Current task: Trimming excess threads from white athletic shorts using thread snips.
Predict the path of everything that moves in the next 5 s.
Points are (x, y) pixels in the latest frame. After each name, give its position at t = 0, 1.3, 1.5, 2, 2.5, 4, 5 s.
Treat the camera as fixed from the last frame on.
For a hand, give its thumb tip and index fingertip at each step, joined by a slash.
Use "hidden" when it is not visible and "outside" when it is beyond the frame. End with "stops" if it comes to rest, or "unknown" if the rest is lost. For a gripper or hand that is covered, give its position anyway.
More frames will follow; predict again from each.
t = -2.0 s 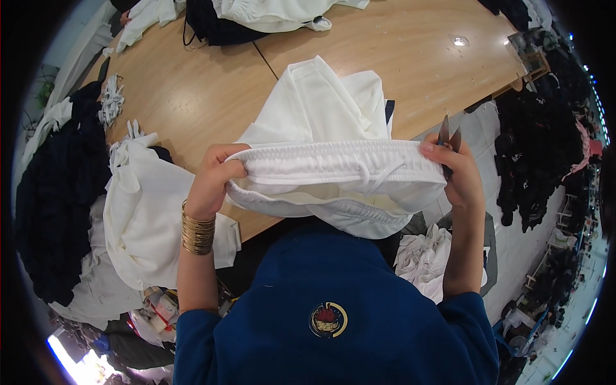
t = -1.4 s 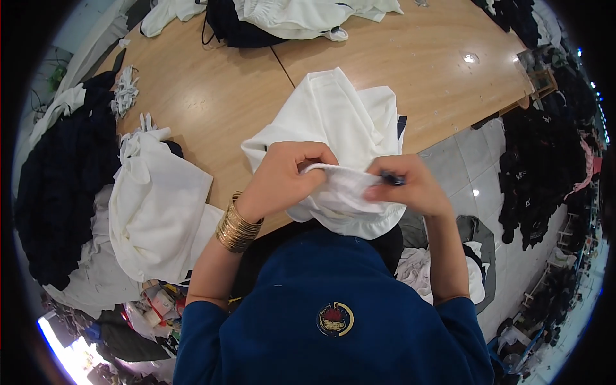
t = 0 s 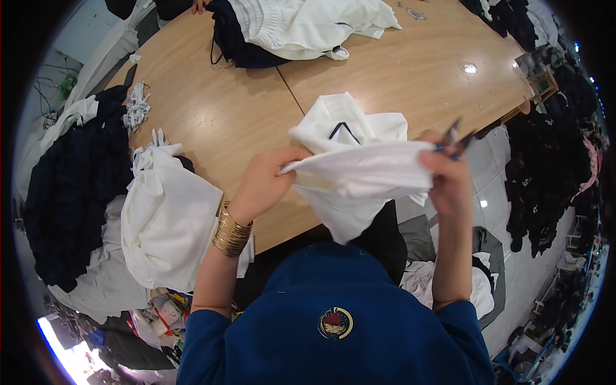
white athletic shorts: (354, 164) (342, 169) (343, 169) (343, 170) (347, 163) (280, 158) (280, 158)
blue-handled thread snips: (450, 146) (479, 165) (480, 164) (483, 166) (368, 177) (425, 176) (387, 163)
left hand: (290, 169)/(305, 158) (218, 161)/(230, 155) (217, 160)/(229, 155) (217, 161)/(229, 156) (294, 173)/(307, 168) (202, 152)/(198, 137) (190, 168)/(190, 154)
right hand: (417, 152)/(417, 150) (465, 155)/(463, 159) (463, 156)/(462, 160) (466, 160)/(465, 165) (349, 176)/(350, 157) (410, 172)/(406, 174) (365, 168)/(361, 164)

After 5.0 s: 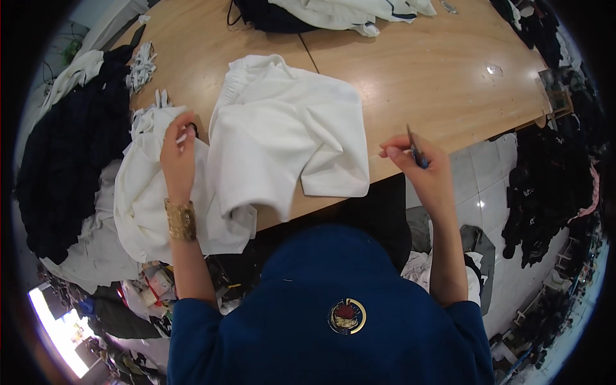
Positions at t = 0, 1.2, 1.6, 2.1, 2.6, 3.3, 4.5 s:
white athletic shorts: (287, 135) (292, 137) (300, 129) (299, 123) stops
blue-handled thread snips: (416, 151) (401, 119) (400, 120) (407, 149) (378, 158) (386, 165) (375, 171)
left hand: (194, 131)/(196, 116) (223, 135)/(226, 125) (271, 127)/(274, 107) (346, 142)/(349, 157) (345, 145)/(345, 157) (346, 147)/(342, 163) (340, 146)/(341, 166)
right hand: (392, 152)/(388, 147) (374, 122)/(378, 129) (379, 116)/(390, 128) (381, 149)/(395, 117) (371, 166)/(378, 135) (370, 172)/(390, 158) (363, 177)/(381, 163)

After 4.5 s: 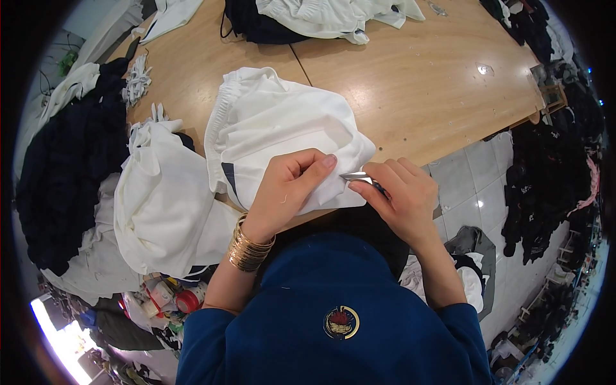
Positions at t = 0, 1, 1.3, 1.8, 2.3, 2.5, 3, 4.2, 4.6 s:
white athletic shorts: (288, 137) (277, 138) (278, 138) (277, 138) (275, 140) (283, 140) (275, 144) stops
blue-handled thread snips: (366, 180) (366, 172) (360, 179) (372, 190) (367, 166) (380, 156) (358, 213) (350, 183) (350, 182)
left hand: (330, 158)/(333, 177) (307, 162)/(320, 172) (309, 162)/(322, 173) (309, 163)/(323, 173) (315, 178)/(318, 182) (320, 210)/(324, 202) (306, 180)/(325, 174) (289, 180)/(296, 159) (290, 180)/(298, 159)
right hand: (354, 187)/(372, 172) (351, 183)/(364, 165) (343, 185)/(358, 172) (338, 193)/(347, 170) (350, 181)/(349, 165) (351, 169)/(353, 152) (359, 204)/(340, 190) (336, 193)/(345, 168) (338, 191)/(346, 166)

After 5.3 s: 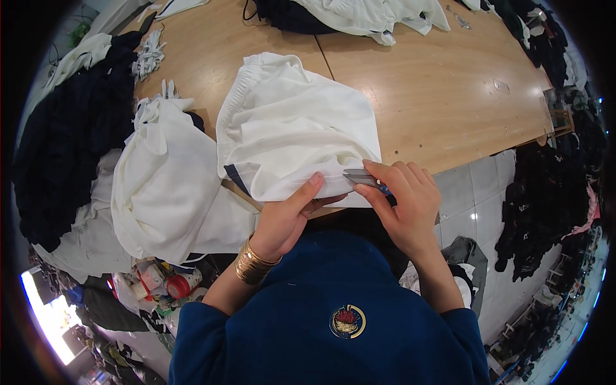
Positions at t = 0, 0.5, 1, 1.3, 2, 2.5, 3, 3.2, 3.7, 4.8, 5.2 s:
white athletic shorts: (298, 132) (298, 132) (298, 130) (300, 131) (301, 130) (297, 143) (321, 142) (309, 134) (308, 130) (337, 136) (321, 133)
blue-handled thread snips: (371, 181) (373, 184) (376, 183) (377, 180) (392, 171) (415, 178) (471, 146) (463, 111) (412, 172) (461, 165) (417, 173)
left hand: (315, 174)/(321, 153) (314, 171)/(325, 155) (324, 176)/(337, 160) (333, 179)/(344, 162) (331, 179)/(341, 162) (284, 179)/(289, 151) (175, 135)/(181, 130) (172, 115)/(178, 107) (354, 172)/(356, 158) (303, 124)/(316, 113) (335, 133)/(347, 128)
right hand: (358, 188)/(370, 167) (359, 189)/(373, 165) (361, 187)/(376, 162) (361, 182)/(375, 159) (372, 174)/(387, 154) (402, 166)/(406, 160) (445, 139)/(441, 134) (449, 112)/(444, 110) (405, 164)/(411, 161) (450, 153)/(447, 143) (392, 166)/(399, 142)

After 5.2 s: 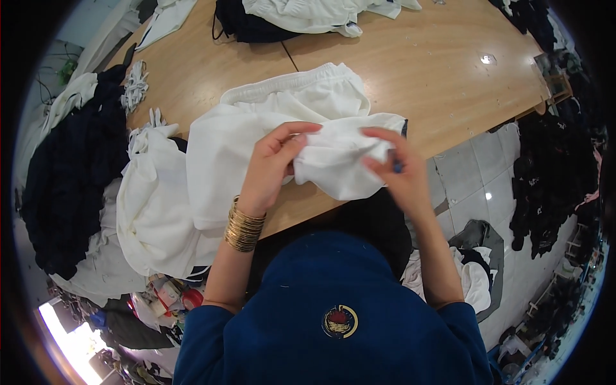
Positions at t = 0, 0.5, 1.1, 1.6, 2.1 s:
blue-handled thread snips: (396, 164) (400, 159) (359, 227) (404, 154) (389, 163)
left hand: (302, 137)/(315, 129) (325, 169)/(324, 165) (319, 156)/(315, 127) (318, 176)/(310, 140) (343, 149)/(344, 101)
right hand: (367, 161)/(372, 134) (370, 165)/(375, 159) (360, 215)/(345, 203) (388, 150)/(404, 152) (368, 165)/(362, 164)

